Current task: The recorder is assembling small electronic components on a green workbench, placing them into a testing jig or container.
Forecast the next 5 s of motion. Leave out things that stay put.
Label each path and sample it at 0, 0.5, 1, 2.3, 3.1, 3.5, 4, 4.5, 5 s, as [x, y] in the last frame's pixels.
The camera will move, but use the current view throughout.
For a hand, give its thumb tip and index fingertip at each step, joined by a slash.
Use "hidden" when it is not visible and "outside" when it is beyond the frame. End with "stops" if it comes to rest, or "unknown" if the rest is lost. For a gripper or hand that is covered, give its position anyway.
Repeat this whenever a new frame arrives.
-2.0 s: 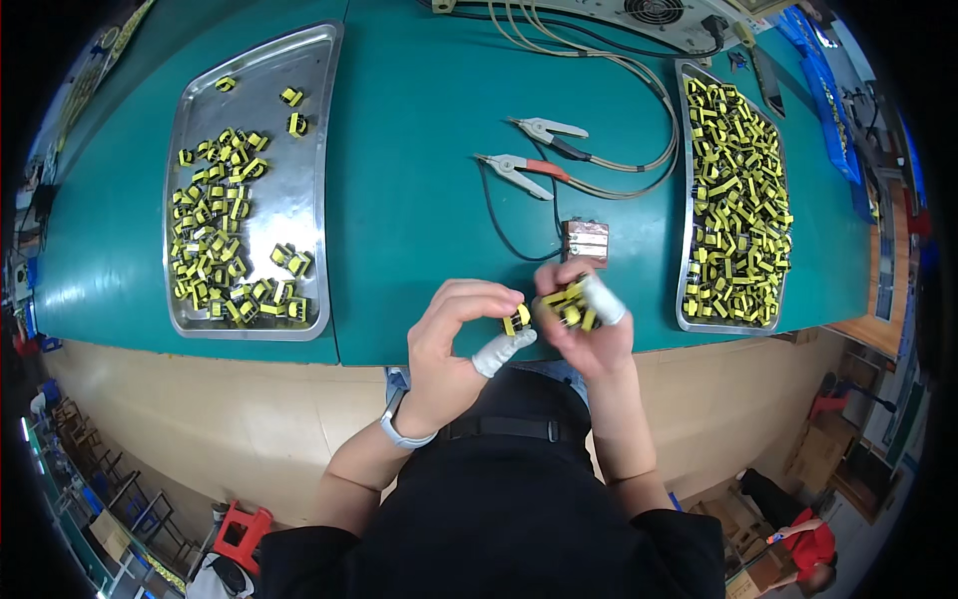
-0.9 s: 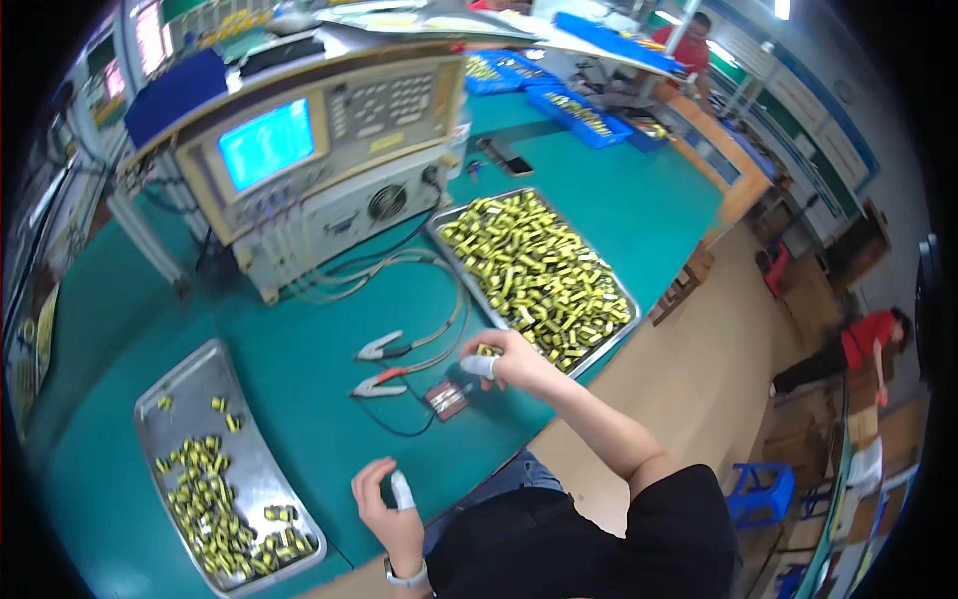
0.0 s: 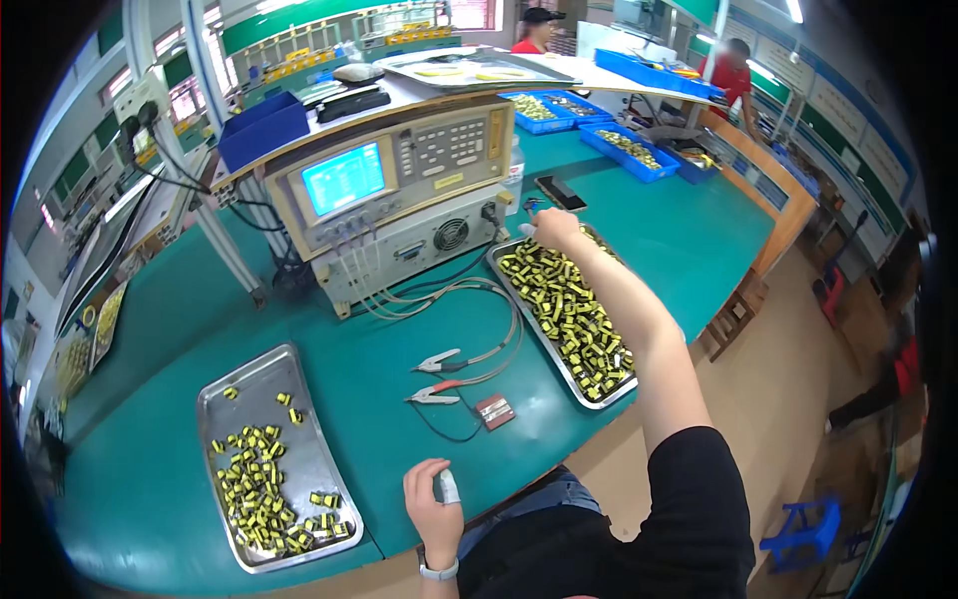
large bunch of yellow transformers: hidden hidden hidden [288, 463] [292, 480] [294, 488] stops
left hand: [447, 477]/[445, 469] [461, 473]/[458, 455] [322, 511]/[265, 497] [308, 487]/[275, 470] [311, 508]/[297, 470] [314, 514]/[284, 480] [311, 525]/[278, 493] [322, 517]/[282, 485] [319, 513]/[284, 485]
right hand: [520, 232]/[536, 232] [537, 236]/[540, 231] [400, 427]/[360, 393] [322, 455]/[275, 432] [329, 473]/[281, 465] [333, 496]/[283, 460] [336, 495]/[291, 465] [332, 478]/[288, 466] [330, 475]/[290, 469]

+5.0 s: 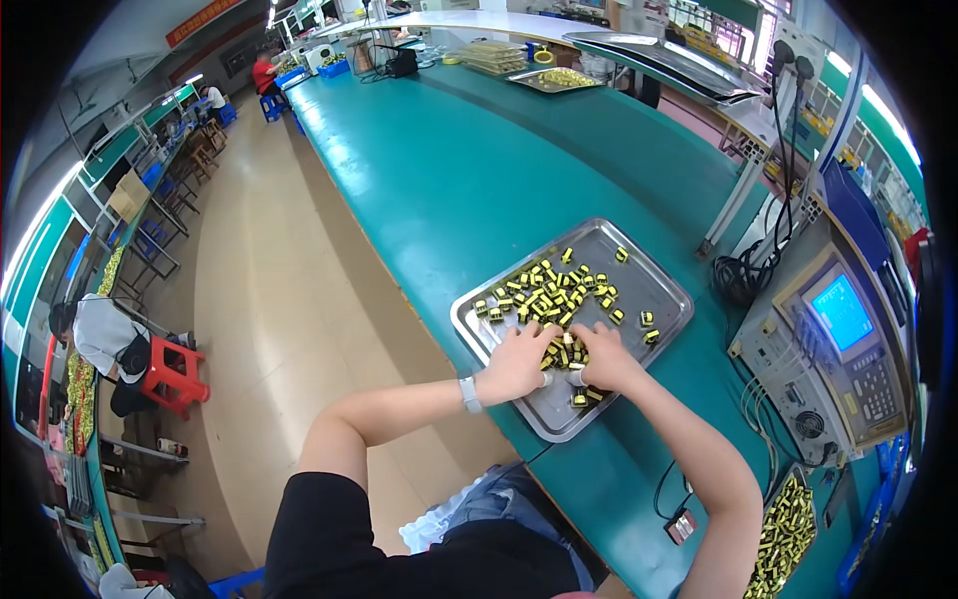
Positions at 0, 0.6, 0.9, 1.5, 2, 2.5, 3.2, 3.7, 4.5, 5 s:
large bunch of yellow transformers: [563, 352] [587, 340] [637, 362] [650, 404] [643, 417] [633, 442] [624, 454] stops
handful of yellow transformers: hidden hidden hidden hidden hidden hidden [539, 390] [568, 388] [539, 372] [531, 359]
few yellow transformers: hidden [651, 326] [651, 326] [651, 326] [651, 326] [651, 326] [604, 306] [585, 336] hidden hidden
left hand: [537, 376]/[557, 335] [579, 364]/[587, 326] [622, 382]/[636, 345] [631, 451]/[646, 399] [638, 435]/[644, 380] [624, 473]/[638, 420] [547, 396]/[545, 348] [566, 408]/[576, 360] [541, 388]/[550, 348] [532, 371]/[545, 340]
right hand: [578, 378]/[569, 334] [584, 362]/[593, 323] [627, 383]/[644, 346] [649, 412]/[656, 381] [635, 389]/[632, 372] [627, 445]/[627, 408] [587, 325]/[604, 290] [566, 367]/[562, 348] [544, 388]/[537, 358] [549, 372]/[540, 352]

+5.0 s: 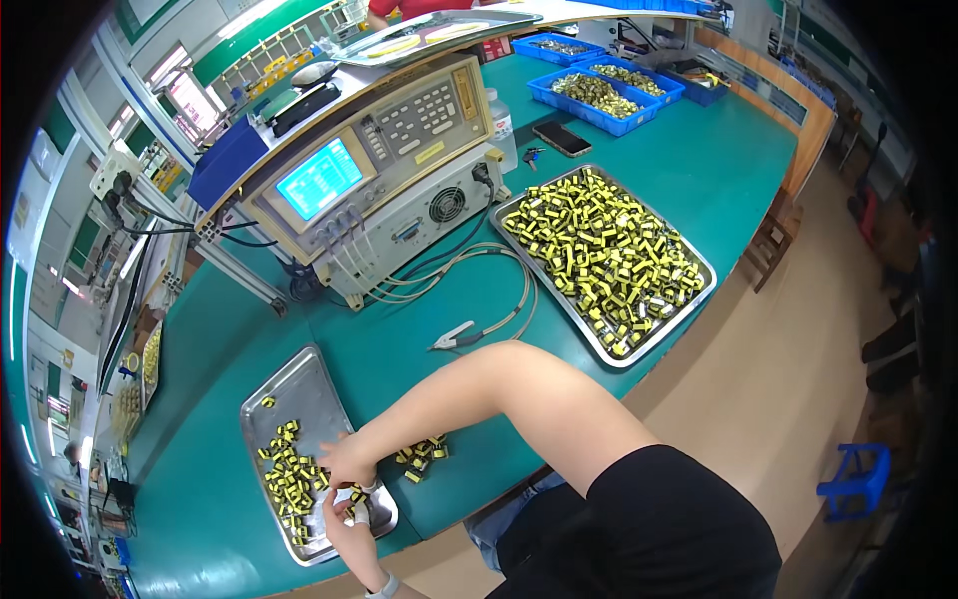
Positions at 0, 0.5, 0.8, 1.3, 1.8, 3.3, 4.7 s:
black smartphone: [561, 138] [561, 138] [561, 138] [561, 138] [561, 138] [561, 138] [536, 154]
keys with blue fob: [531, 156] [531, 156] [531, 156] [531, 156] [531, 156] [533, 178] [519, 182]
large bunch of yellow transformers: [422, 455] [422, 455] [422, 455] [413, 437] [420, 420] stops
handful of yellow transformers: [349, 506] [352, 497] [347, 485] [437, 452] hidden hidden hidden
left hand: [359, 507]/[333, 491] [363, 497]/[349, 492] [363, 485]/[344, 478] [446, 456]/[427, 441] [459, 466]/[443, 447] [454, 472]/[458, 464] [459, 477]/[459, 466]
right hand: [368, 487]/[351, 490] [360, 481]/[347, 484] [365, 453]/[349, 445] [427, 431]/[398, 411] [467, 251]/[461, 236] [539, 183]/[536, 178] [541, 175]/[551, 154]

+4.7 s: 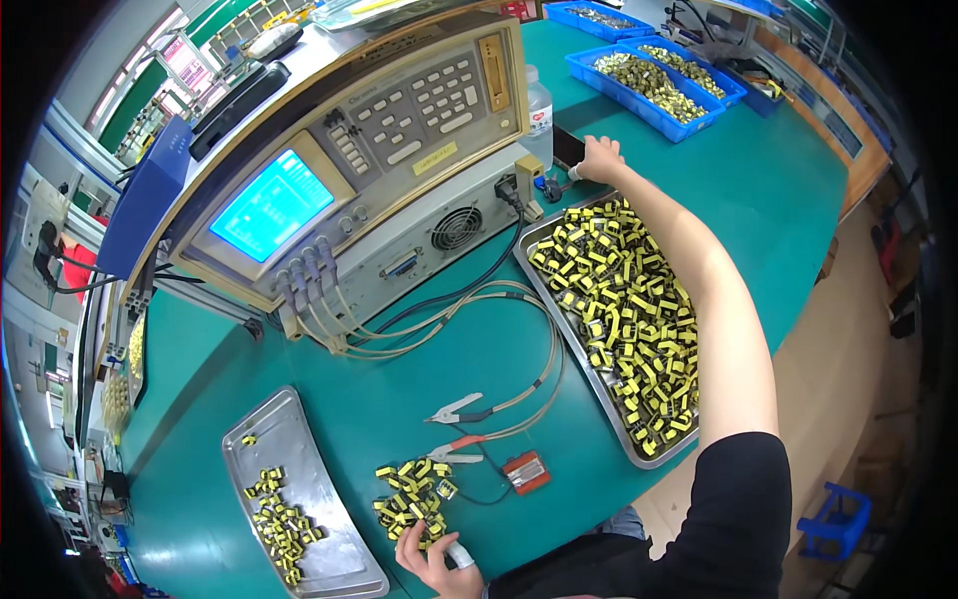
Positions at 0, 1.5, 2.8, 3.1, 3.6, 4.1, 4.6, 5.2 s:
left hand: [452, 545]/[452, 536] [445, 538]/[445, 533] [458, 485]/[423, 446] [441, 501]/[421, 464] [496, 553]/[504, 547] [495, 549]/[503, 544] [497, 549]/[505, 542] [502, 543]/[508, 529]
right hand: [572, 175]/[585, 148] [589, 259]/[582, 241] [480, 467]/[440, 458] [486, 412]/[449, 406] [554, 183]/[547, 175] [557, 182]/[547, 176] [577, 172]/[590, 172] [519, 484]/[518, 479]

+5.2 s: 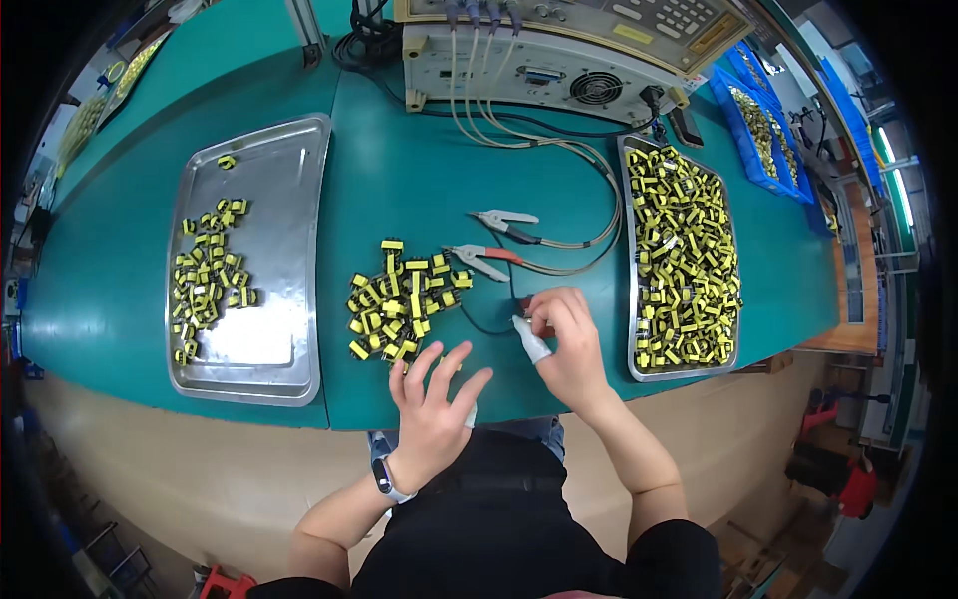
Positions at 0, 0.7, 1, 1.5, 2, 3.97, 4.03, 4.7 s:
small yellow transformer: hidden [483, 290] [564, 301] [567, 316] hidden hidden hidden hidden
small yellow transformer: hidden hidden [507, 370] [506, 370] [532, 351] hidden hidden hidden
handful of yellow transformers: hidden hidden hidden hidden hidden [560, 346] [551, 352] [580, 324]
left hand: [461, 395]/[483, 378] [454, 382]/[478, 357] [500, 390]/[521, 367] [504, 382]/[498, 354] [521, 365]/[533, 318] [508, 358]/[507, 328] [519, 367]/[513, 336] [459, 341]/[470, 314]
right hand: [522, 333]/[533, 324] [490, 304]/[474, 282] [568, 302]/[560, 287] [567, 309]/[564, 303] [548, 335]/[519, 335] [555, 324]/[537, 324] [556, 327]/[527, 334] [550, 309]/[553, 309]

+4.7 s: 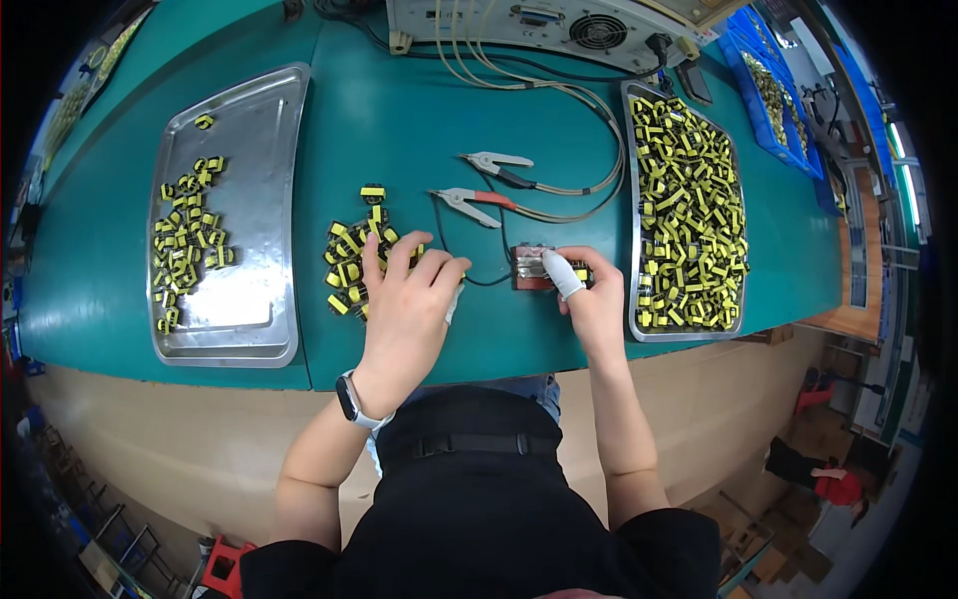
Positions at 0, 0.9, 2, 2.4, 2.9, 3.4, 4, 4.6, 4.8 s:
handful of yellow transformers: [578, 276] [671, 296] hidden hidden hidden hidden hidden hidden hidden
small yellow transformer: hidden hidden [553, 270] hidden hidden hidden hidden [556, 265] [579, 276]
left hand: [447, 291]/[458, 262] [446, 312]/[476, 295] [457, 317]/[481, 290] [478, 317]/[487, 286] [465, 317]/[488, 293] [461, 311]/[488, 291] [468, 320]/[493, 300] [470, 320]/[474, 308] [480, 332]/[472, 309]
right hand: [545, 258]/[549, 259] [662, 281]/[681, 273] [557, 282]/[555, 254] [567, 265]/[565, 253] [545, 243]/[550, 247] [555, 228]/[554, 232] [575, 243]/[568, 246] [567, 252]/[562, 249] [602, 257]/[578, 265]

